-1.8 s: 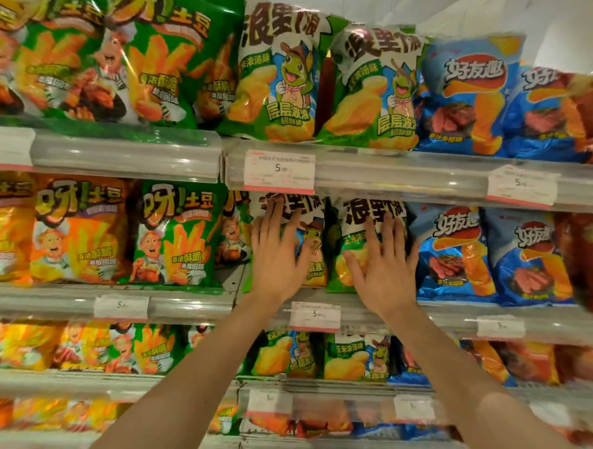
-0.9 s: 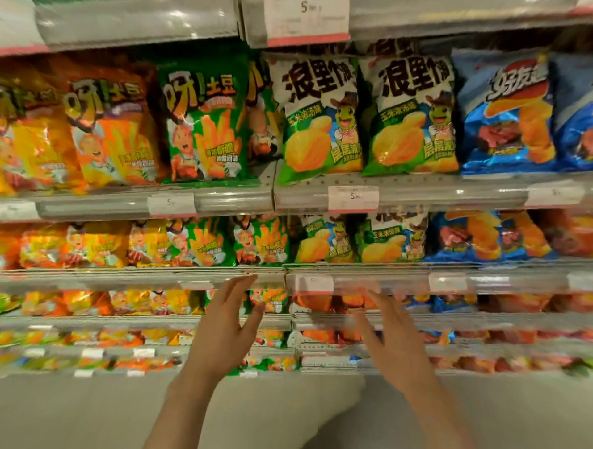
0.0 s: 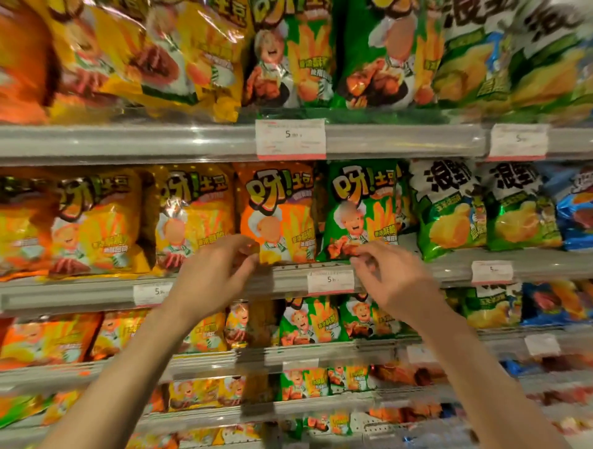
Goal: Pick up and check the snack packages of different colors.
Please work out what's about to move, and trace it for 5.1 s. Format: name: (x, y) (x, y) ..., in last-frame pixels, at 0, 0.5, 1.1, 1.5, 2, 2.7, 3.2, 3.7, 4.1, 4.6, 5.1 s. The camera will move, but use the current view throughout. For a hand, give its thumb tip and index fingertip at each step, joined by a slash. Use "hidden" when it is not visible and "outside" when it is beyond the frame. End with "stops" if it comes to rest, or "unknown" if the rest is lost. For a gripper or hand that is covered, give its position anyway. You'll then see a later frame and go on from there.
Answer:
orange potato stick snack bag: (281, 213) (279, 213) (277, 211) (275, 230) (188, 289) outside outside outside outside outside outside
left hand: (257, 255)/(255, 245) (265, 218)/(246, 193) (259, 191)/(242, 182) (258, 235)/(247, 213) (153, 311)/(143, 280) outside outside outside outside outside outside
right hand: (354, 258)/(353, 254) (303, 227)/(314, 210) (294, 196)/(300, 202) (298, 230)/(300, 222) (203, 307)/(226, 281) outside outside outside outside outside outside

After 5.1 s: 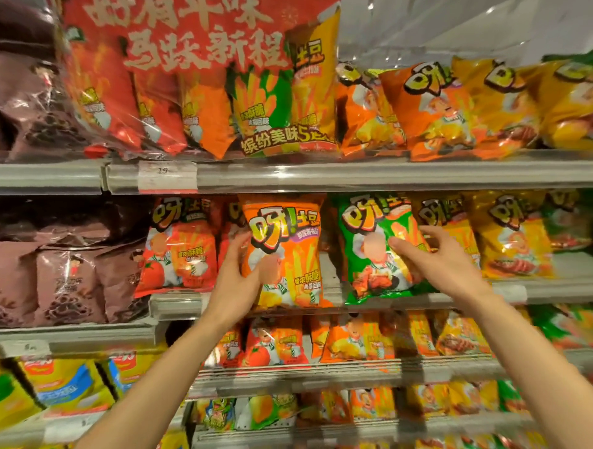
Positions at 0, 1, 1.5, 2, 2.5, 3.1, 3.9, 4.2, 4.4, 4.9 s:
orange potato stick snack bag: (284, 253) (318, 237) (310, 236) (310, 236) (310, 236) (310, 236) (310, 236) (310, 236) hidden hidden
green potato stick snack bag: (380, 246) (398, 254) (360, 276) (396, 364) outside outside outside outside (591, 230) (591, 231)
left hand: (273, 256)/(257, 232) (319, 242)/(309, 219) (344, 276)/(329, 249) (383, 365)/(363, 331) outside outside outside outside/(586, 207) outside/(574, 207) outside/(581, 211)
right hand: (389, 237)/(411, 228) (416, 255)/(439, 242) (373, 277)/(393, 266) (426, 375)/(421, 369) outside outside outside outside outside outside

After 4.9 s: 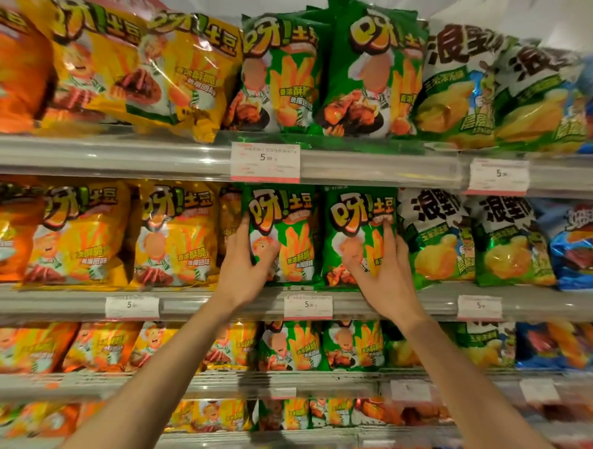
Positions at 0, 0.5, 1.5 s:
left hand: (276, 241)/(248, 211) (289, 233)/(278, 206) (288, 230)/(272, 208)
right hand: (347, 257)/(386, 221) (337, 241)/(362, 207) (340, 234)/(360, 208)

